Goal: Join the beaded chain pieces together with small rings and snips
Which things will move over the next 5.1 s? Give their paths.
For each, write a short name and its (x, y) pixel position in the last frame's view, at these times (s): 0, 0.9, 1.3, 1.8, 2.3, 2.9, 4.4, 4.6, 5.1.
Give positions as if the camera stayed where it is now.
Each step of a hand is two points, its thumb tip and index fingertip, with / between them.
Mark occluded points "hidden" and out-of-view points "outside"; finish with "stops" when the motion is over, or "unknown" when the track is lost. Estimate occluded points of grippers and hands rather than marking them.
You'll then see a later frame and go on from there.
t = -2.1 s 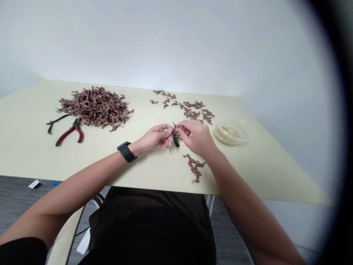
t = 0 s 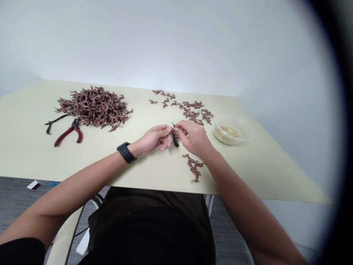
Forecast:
small brown branch-shaped chain piece: (173, 128) (173, 128) (174, 128) (159, 120) (164, 126) stops
black-handled pliers: (175, 140) (175, 140) (175, 140) (177, 133) (183, 116) (179, 128) (180, 129) stops
left hand: (174, 128)/(172, 135) (175, 127)/(173, 132) (175, 130)/(175, 132) (165, 120)/(164, 122) (171, 126)/(172, 132) (176, 133)/(169, 143) (167, 127)/(173, 134) stops
right hand: (178, 129)/(176, 132) (176, 128)/(176, 130) (176, 128)/(177, 133) (173, 137)/(184, 143) (196, 115)/(194, 128) (172, 136)/(177, 131) (178, 131)/(181, 129) stops

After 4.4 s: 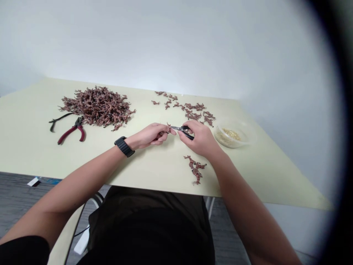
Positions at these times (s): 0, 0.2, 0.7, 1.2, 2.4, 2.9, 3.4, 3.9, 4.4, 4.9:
small brown branch-shaped chain piece: (168, 128) (168, 129) (169, 129) (172, 123) (167, 126) (167, 128) (167, 128) (168, 122) stops
black-handled pliers: (183, 130) (184, 131) (184, 131) (185, 129) (186, 128) (186, 129) (186, 130) (184, 127) (185, 128) (178, 126)
left hand: (170, 128)/(175, 135) (170, 128)/(175, 135) (170, 129)/(175, 137) (173, 126)/(176, 129) (166, 117)/(172, 131) (167, 117)/(170, 133) (168, 119)/(170, 133) (175, 128)/(173, 129) (174, 126)/(173, 130) (175, 127)/(173, 122)
right hand: (180, 132)/(183, 131) (181, 132)/(183, 131) (180, 133)/(182, 132) (179, 128)/(182, 133) (183, 130)/(183, 127) (182, 132)/(183, 129) (182, 133)/(182, 130) (179, 128)/(180, 131) (181, 128)/(181, 131) (179, 124)/(178, 134)

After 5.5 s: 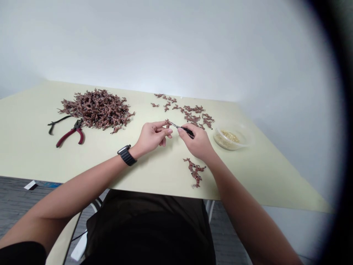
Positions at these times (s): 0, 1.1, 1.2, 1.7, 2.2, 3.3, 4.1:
left hand: (175, 130)/(172, 129) (172, 126)/(173, 129) (173, 128)/(172, 133) (175, 130)/(172, 135) (170, 134)/(173, 126) (173, 130)/(166, 139) (171, 127)/(169, 134)
right hand: (179, 129)/(180, 134) (183, 130)/(184, 129) (182, 131)/(184, 128) (183, 132)/(183, 129) (181, 130)/(182, 139) (182, 133)/(183, 133) (182, 130)/(183, 129)

